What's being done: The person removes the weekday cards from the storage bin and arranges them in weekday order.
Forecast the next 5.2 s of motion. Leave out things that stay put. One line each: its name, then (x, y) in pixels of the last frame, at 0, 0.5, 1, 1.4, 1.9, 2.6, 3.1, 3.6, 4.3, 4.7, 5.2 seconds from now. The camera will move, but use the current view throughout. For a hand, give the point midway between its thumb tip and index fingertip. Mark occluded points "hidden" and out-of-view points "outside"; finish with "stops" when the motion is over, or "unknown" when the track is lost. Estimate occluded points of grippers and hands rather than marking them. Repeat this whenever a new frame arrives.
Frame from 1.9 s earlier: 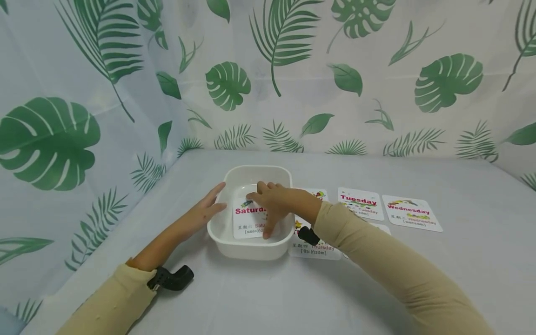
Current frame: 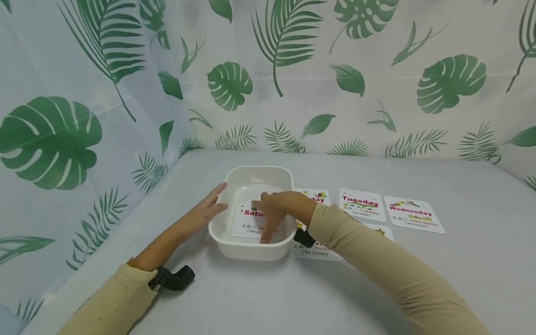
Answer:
Saturday card: (255, 215) (255, 221) (257, 219) (259, 222) (282, 197) (416, 225) (430, 248) (428, 248) (428, 246) (426, 245) (431, 252)
right hand: (264, 221) (261, 224) (262, 225) (266, 227) (284, 202) (417, 234) (438, 255) (435, 255) (430, 254) (429, 253) (400, 226)

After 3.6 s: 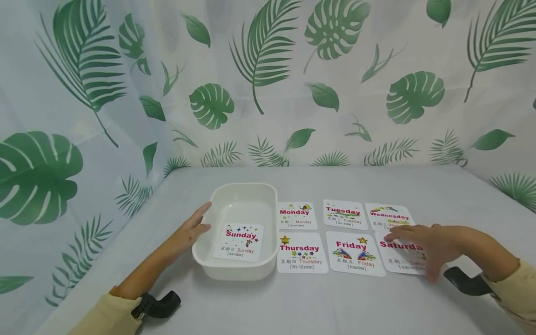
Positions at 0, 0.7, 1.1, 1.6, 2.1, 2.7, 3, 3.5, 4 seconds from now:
Sunday card: (240, 241) (240, 241) (240, 241) (240, 241) (240, 241) (236, 241) (237, 240) (239, 241) (312, 237)
right hand: (413, 257) (408, 256) (407, 255) (379, 232) (261, 212) (249, 235) (247, 238) (248, 239) (319, 238)

